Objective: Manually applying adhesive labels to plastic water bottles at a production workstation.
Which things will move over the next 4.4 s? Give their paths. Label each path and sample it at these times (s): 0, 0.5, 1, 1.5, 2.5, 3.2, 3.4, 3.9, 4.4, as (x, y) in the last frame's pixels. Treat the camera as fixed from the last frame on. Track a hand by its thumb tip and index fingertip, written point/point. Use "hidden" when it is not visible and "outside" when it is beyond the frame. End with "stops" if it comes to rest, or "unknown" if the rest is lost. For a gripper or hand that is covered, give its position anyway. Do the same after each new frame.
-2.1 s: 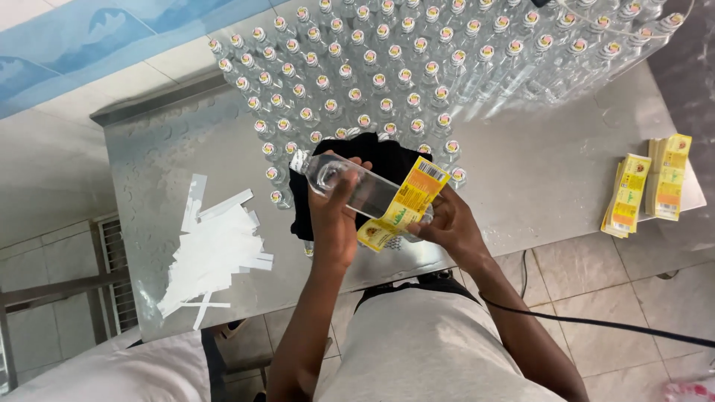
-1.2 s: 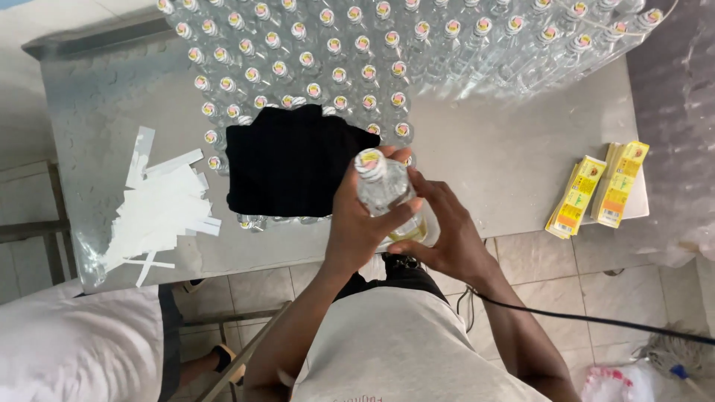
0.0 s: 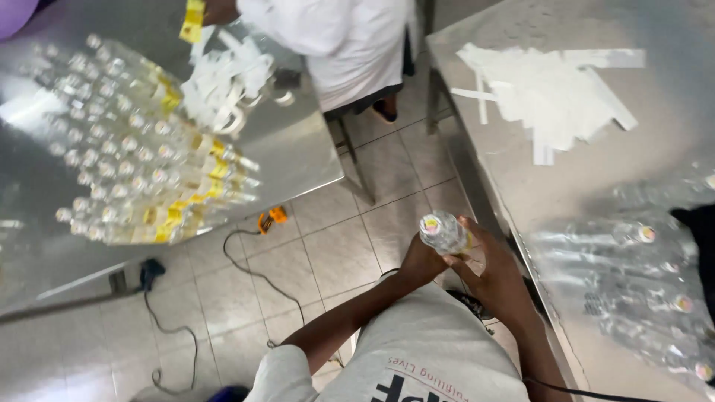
clear plastic water bottle: (449, 236) (233, 199) hidden hidden hidden hidden hidden hidden hidden
yellow adhesive label: (466, 239) (251, 198) hidden hidden hidden hidden hidden hidden hidden
left hand: (459, 242)/(449, 215) (261, 186)/(226, 196) (216, 192)/(179, 219) (444, 187)/(435, 168) outside outside outside outside outside
right hand: (447, 261)/(465, 216) (510, 280)/(516, 246) (519, 275)/(532, 250) (573, 309)/(583, 293) outside outside outside outside outside

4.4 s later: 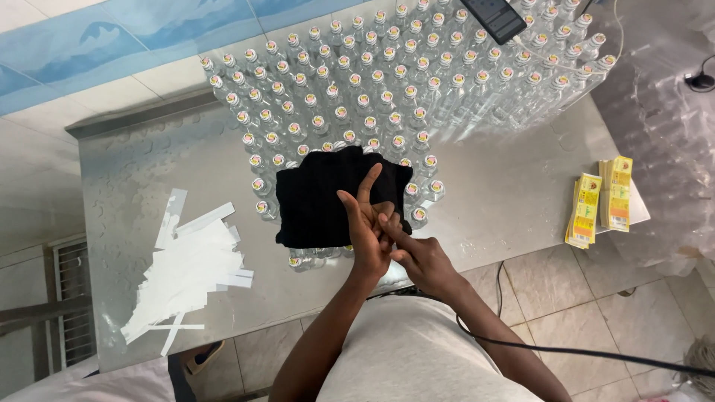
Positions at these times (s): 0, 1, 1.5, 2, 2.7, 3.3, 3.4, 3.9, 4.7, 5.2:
clear plastic water bottle: hidden hidden hidden hidden hidden hidden hidden hidden (452, 115) (433, 160)
yellow adhesive label: (584, 210) (584, 210) (584, 210) (584, 210) (584, 210) (584, 210) (584, 210) (501, 217) (374, 255) (366, 252)
left hand: (337, 199)/(380, 166) (352, 202)/(415, 203) (360, 195)/(387, 232) (423, 212)/(411, 256) (448, 220)/(420, 240) (422, 227)/(415, 254) (428, 223)/(422, 250) (496, 230)/(484, 206) (342, 251)/(339, 245) (313, 244)/(323, 235)
right hand: (393, 256)/(385, 220) (462, 205)/(407, 199) (453, 208)/(413, 204) (433, 195)/(406, 216) (480, 203)/(446, 197) (587, 254)/(577, 219) (595, 252)/(579, 222) (515, 201)/(510, 192) (451, 122)/(466, 109) (429, 106)/(438, 91)

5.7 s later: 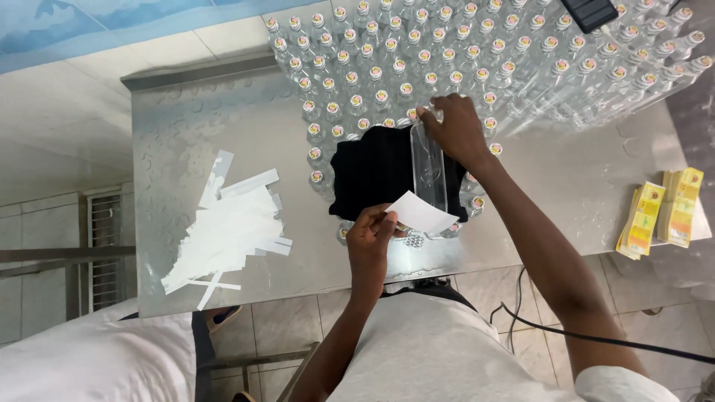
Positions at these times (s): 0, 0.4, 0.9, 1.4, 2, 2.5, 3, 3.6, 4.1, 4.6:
yellow adhesive label: (421, 213) (446, 206) (476, 212) (461, 203) (485, 182) (446, 213) (420, 211) (476, 179) (433, 232) (423, 204)
white label backing strip: (421, 213) (449, 205) (481, 210) (469, 200) (487, 193) (434, 214) (382, 221) (230, 211) hidden hidden
left hand: (395, 216)/(394, 204) (427, 205)/(431, 198) (459, 213)/(459, 209) (455, 184)/(452, 177) (453, 206)/(474, 191) (421, 208)/(436, 216) (362, 208)/(374, 216) (207, 202)/(192, 215) (408, 222)/(412, 210) (405, 200)/(398, 193)
right hand: (423, 118)/(431, 118) (435, 213)/(440, 185) (494, 199)/(492, 194) (518, 199)/(517, 180) (497, 198)/(500, 196) (437, 225)/(438, 215) (398, 226)/(400, 218) (518, 186)/(516, 177) (468, 270)/(453, 279) (468, 232)/(461, 215)

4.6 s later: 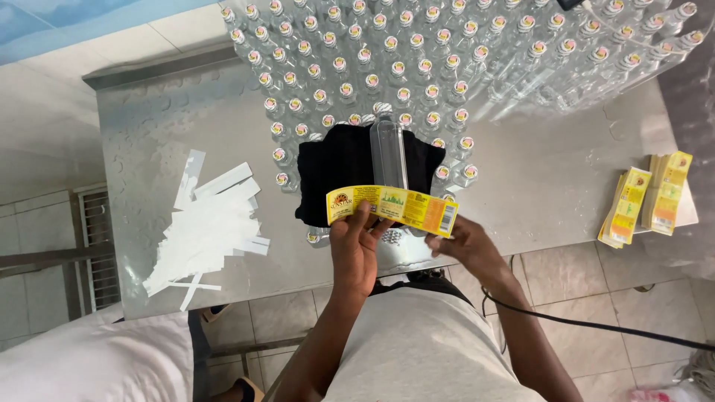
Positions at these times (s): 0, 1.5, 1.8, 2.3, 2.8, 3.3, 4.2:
clear plastic water bottle: (388, 159) (388, 159) (394, 163) (368, 173) (375, 189) (460, 194) (549, 204)
yellow adhesive label: (392, 205) (395, 195) (398, 187) (405, 201) (412, 207) (466, 228) (481, 203)
left hand: (366, 207)/(362, 197) (378, 196)/(368, 202) (383, 195)/(370, 191) (373, 177)/(338, 134) (388, 177)/(360, 161) (485, 200)/(440, 153) (488, 214)/(474, 184)
right hand: (436, 235)/(431, 217) (410, 199)/(423, 185) (395, 194)/(421, 179) (412, 223)/(424, 174) (401, 221)/(421, 178) (493, 220)/(465, 192) (503, 220)/(526, 181)

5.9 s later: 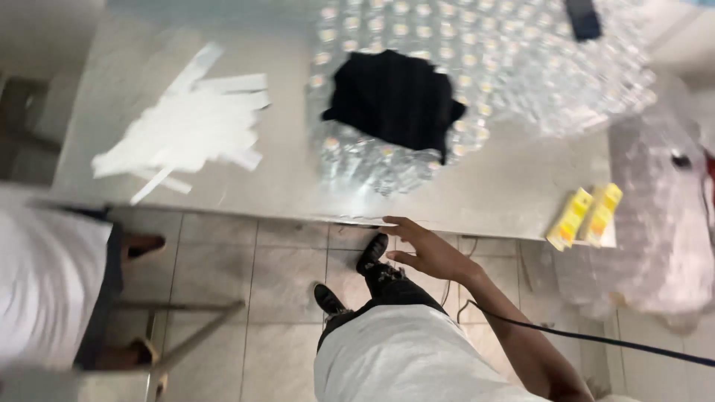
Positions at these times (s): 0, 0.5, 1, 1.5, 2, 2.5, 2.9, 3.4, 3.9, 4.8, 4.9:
clear plastic water bottle: hidden hidden (528, 87) (562, 49) (435, 95) (450, 78) stops
yellow adhesive label: (571, 218) (571, 218) (571, 218) (571, 218) (571, 218) (571, 218) (571, 218) (565, 190) (522, 118) (477, 106) (491, 118)
white label backing strip: hidden hidden hidden hidden hidden hidden hidden (577, 184) (535, 109) (493, 108) (498, 119)
right hand: (392, 253)/(385, 226) (515, 146)/(521, 128) (521, 87)/(550, 71) (562, 41)/(617, 16) (430, 56)/(448, 48) (549, 240)/(564, 210) (567, 245)/(567, 232) (585, 160)/(609, 148) (528, 109)/(558, 87) (528, 140)/(524, 135) (557, 117)/(556, 110)

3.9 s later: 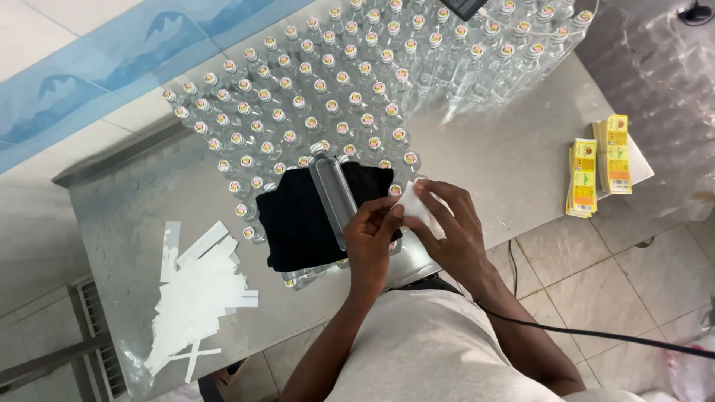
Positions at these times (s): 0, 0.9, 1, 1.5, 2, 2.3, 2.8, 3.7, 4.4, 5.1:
yellow adhesive label: (414, 205) (369, 212) (388, 218) (420, 197) (383, 234) (388, 223) (455, 203) (349, 239) (358, 221) (357, 221)
white label backing strip: (414, 205) (377, 223) (386, 234) (415, 231) (378, 245) (297, 243) (202, 274) hidden hidden hidden
left hand: (399, 208)/(396, 198) (337, 194)/(319, 178) (368, 199)/(345, 178) (377, 241)/(384, 224) (369, 246)/(380, 233) (252, 252)/(266, 246) (176, 286)/(173, 290) (323, 248)/(323, 235) (333, 234)/(320, 224) (335, 231)/(327, 226)
right hand: (405, 216)/(417, 187) (432, 225)/(428, 216) (439, 206)/(437, 192) (443, 215)/(446, 212) (386, 250)/(381, 244) (416, 230)/(415, 227) (478, 215)/(480, 203) (401, 249)/(400, 214) (365, 223)/(371, 221) (368, 225)/(378, 210)

